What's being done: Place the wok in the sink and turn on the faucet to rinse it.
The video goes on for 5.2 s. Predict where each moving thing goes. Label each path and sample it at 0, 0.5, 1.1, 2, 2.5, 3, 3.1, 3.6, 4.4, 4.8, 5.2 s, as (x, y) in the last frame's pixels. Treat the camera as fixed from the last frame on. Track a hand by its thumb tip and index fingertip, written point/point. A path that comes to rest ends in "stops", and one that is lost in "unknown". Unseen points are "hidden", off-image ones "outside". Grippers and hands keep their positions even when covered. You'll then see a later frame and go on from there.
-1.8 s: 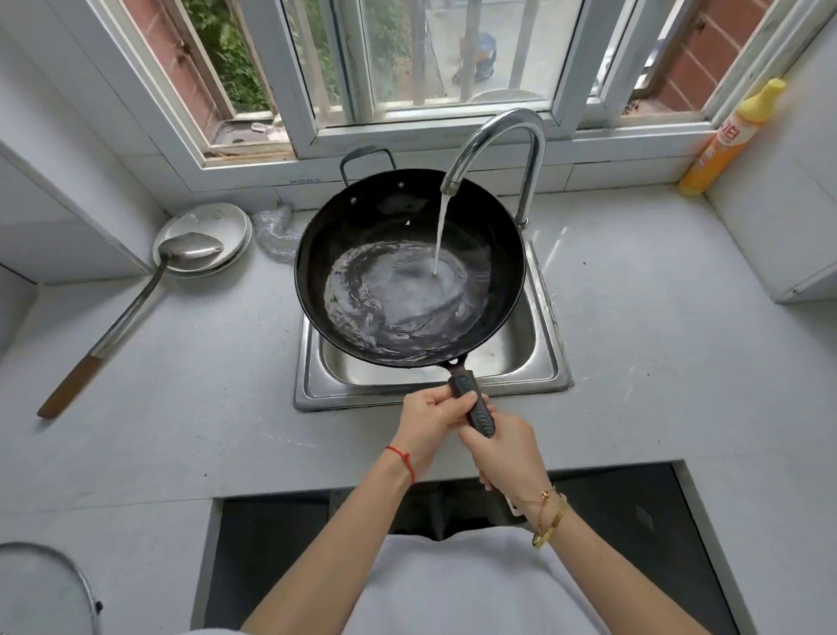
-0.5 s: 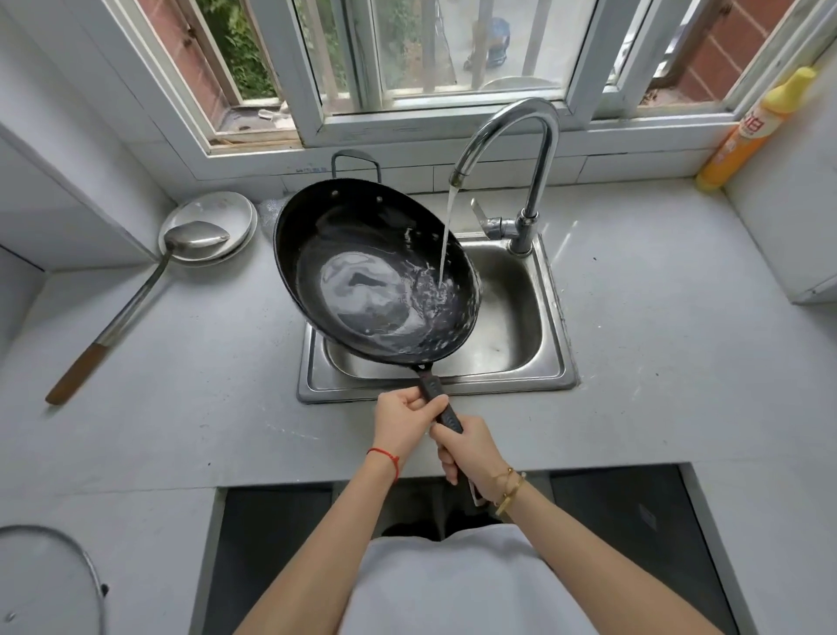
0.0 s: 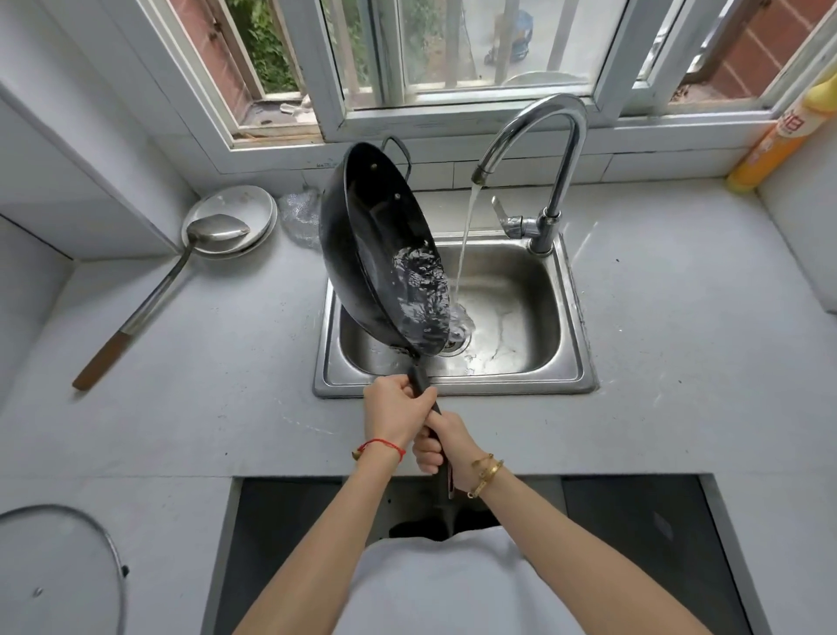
black wok with long handle: (383, 251) (385, 238) (399, 240) (402, 248) (436, 263) (446, 257) (452, 257) (467, 260) (458, 260) (445, 247) (445, 260)
left hand: (431, 385)/(416, 406) (430, 371)/(423, 375) (440, 371)/(451, 376) (430, 370)/(434, 378) (451, 373)/(451, 378) (466, 368)/(465, 368) (471, 369)/(469, 370) (481, 369)/(477, 369) (478, 371)/(473, 372) (466, 356)/(462, 357) (469, 369)/(465, 372)
right hand: (414, 415)/(429, 435) (411, 413)/(437, 429) (424, 420)/(431, 434) (414, 401)/(422, 424) (430, 400)/(435, 425) (447, 398)/(454, 421) (449, 400)/(457, 420) (453, 407)/(460, 421) (450, 410)/(459, 422) (439, 396)/(448, 408) (443, 410)/(454, 421)

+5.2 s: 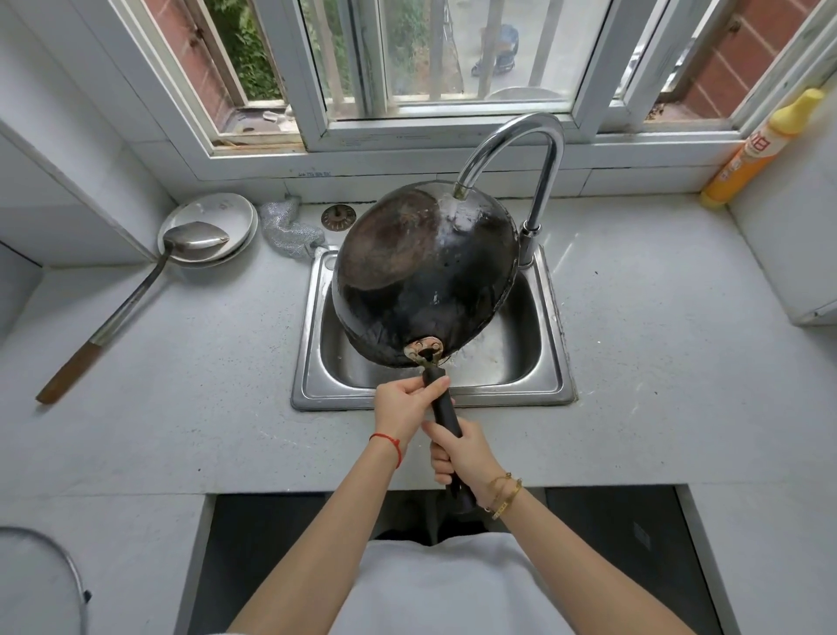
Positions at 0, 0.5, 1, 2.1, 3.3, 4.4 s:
black wok with long handle: (425, 272) (444, 280) (424, 260) (446, 277) (431, 290) (417, 274)
left hand: (449, 382)/(445, 385) (465, 388)/(460, 390) (450, 363)/(448, 372) (470, 385)/(465, 386) (465, 397)/(463, 400) (454, 381)/(451, 385)
right hand: (422, 424)/(433, 435) (435, 431)/(447, 445) (422, 404)/(428, 416) (445, 430)/(457, 442) (439, 445)/(454, 454) (437, 428)/(446, 436)

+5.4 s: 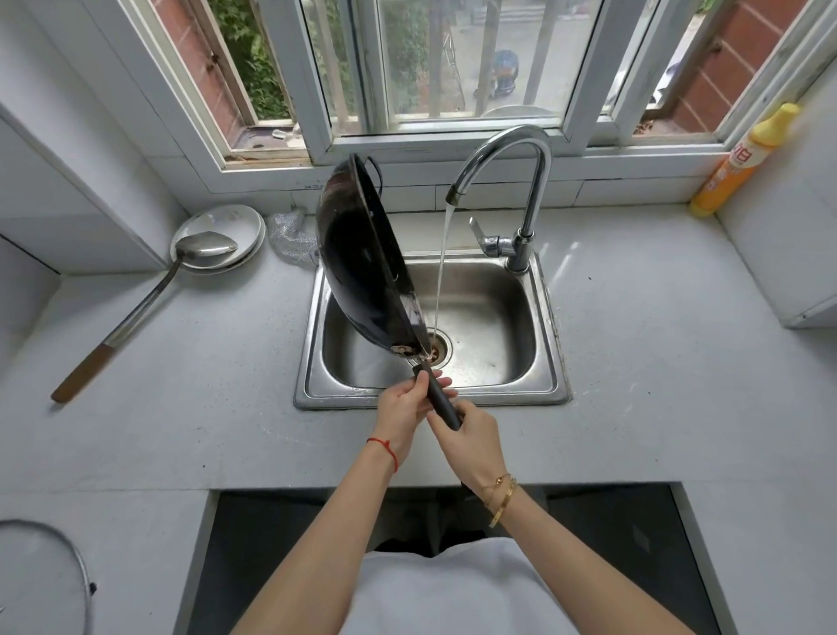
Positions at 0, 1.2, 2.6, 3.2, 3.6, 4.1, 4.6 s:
black wok with long handle: (370, 259) (403, 288) (407, 298) (407, 299) (407, 301) (408, 308) (408, 309)
left hand: (426, 374)/(444, 379) (445, 403)/(455, 397) (435, 416)/(444, 410) (429, 416)/(438, 413) (429, 421)/(439, 418) (430, 433)/(439, 429) (430, 433)/(438, 428)
right hand: (428, 409)/(434, 414) (431, 423)/(443, 430) (420, 435)/(418, 451) (413, 434)/(409, 453) (415, 437)/(411, 454) (417, 445)/(413, 465) (416, 445)/(413, 462)

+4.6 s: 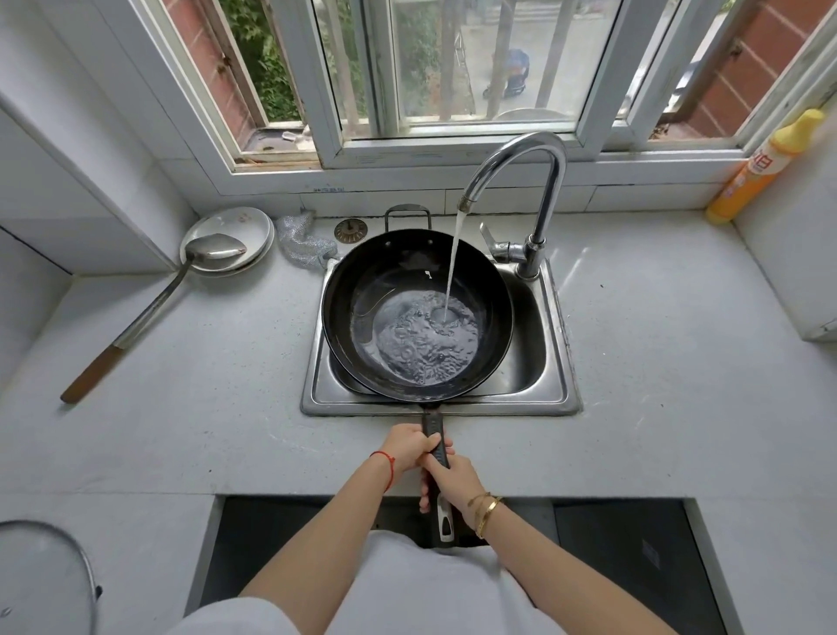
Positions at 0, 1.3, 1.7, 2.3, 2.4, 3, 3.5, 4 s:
right hand: (423, 454)/(420, 472) (434, 443)/(447, 473) (520, 285)/(492, 291) (514, 238)/(474, 246) (512, 238)/(474, 243) (529, 252)/(498, 248) (458, 420)/(466, 437) (418, 470)/(420, 471)

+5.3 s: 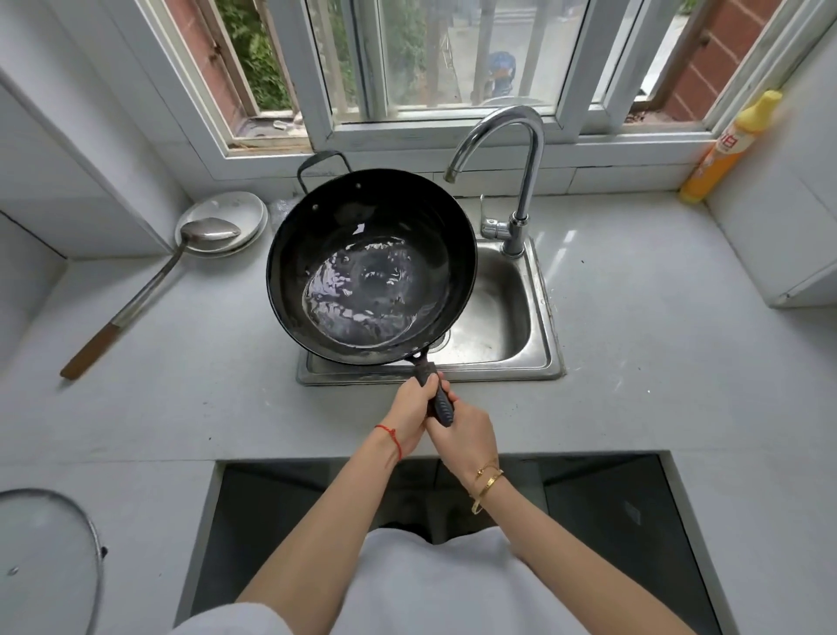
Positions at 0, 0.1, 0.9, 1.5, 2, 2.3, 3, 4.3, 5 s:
black wok with long handle: (371, 267) (369, 267) (393, 270) (391, 266) (397, 266) (386, 260) (366, 225) (390, 187) (399, 183)
left hand: (436, 379)/(444, 381) (435, 380)/(442, 383) (446, 375)/(450, 378) (451, 367)/(450, 376) (454, 368)/(459, 371) (454, 366)/(454, 377) (431, 352)/(421, 364) (416, 319)/(415, 338) (419, 317)/(418, 334)
right hand: (426, 410)/(432, 396) (422, 411)/(429, 395) (427, 404)/(430, 407) (435, 401)/(438, 412) (436, 401)/(439, 407) (437, 403)/(437, 413) (412, 395)/(417, 407) (378, 363)/(416, 385) (377, 365)/(406, 386)

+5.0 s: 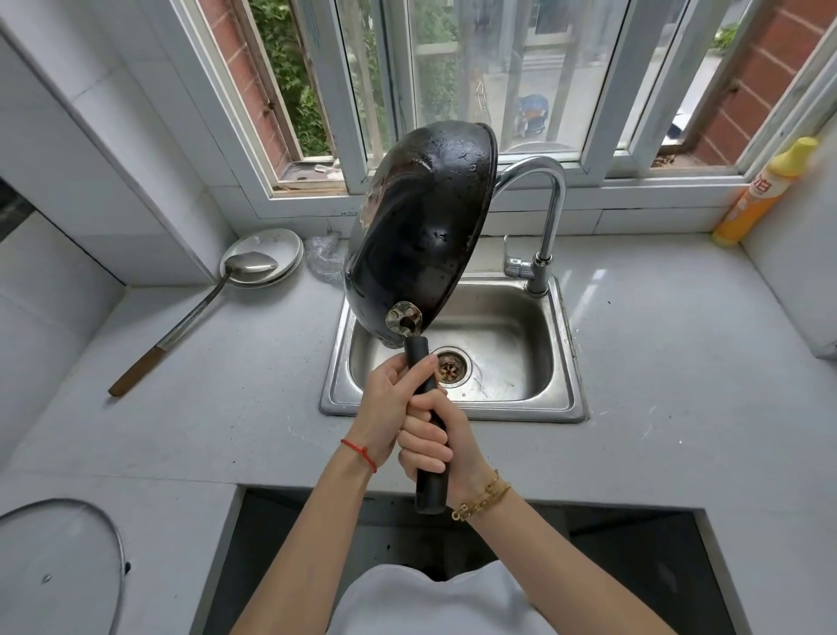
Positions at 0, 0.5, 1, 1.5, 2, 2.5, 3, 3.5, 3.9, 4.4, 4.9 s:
black wok with long handle: (420, 230) (413, 224) (412, 231) (409, 230) (409, 231) (408, 230) (408, 233) (408, 237) (405, 235) (359, 251) (374, 305)
left hand: (436, 356)/(435, 373) (430, 354)/(431, 368) (430, 359)/(429, 373) (429, 361)/(429, 376) (430, 364)/(429, 376) (429, 364)/(430, 375) (428, 366)/(429, 376) (429, 369)/(430, 380) (428, 366)/(433, 381) (421, 377)/(447, 374) (441, 422)/(446, 413)
right hand: (391, 402)/(419, 425) (389, 400)/(416, 422) (390, 408)/(418, 430) (387, 412)/(416, 432) (389, 412)/(417, 434) (388, 412)/(415, 433) (388, 415)/(416, 437) (390, 417)/(418, 441) (395, 419)/(426, 438) (422, 433)/(429, 446) (428, 463)/(432, 479)

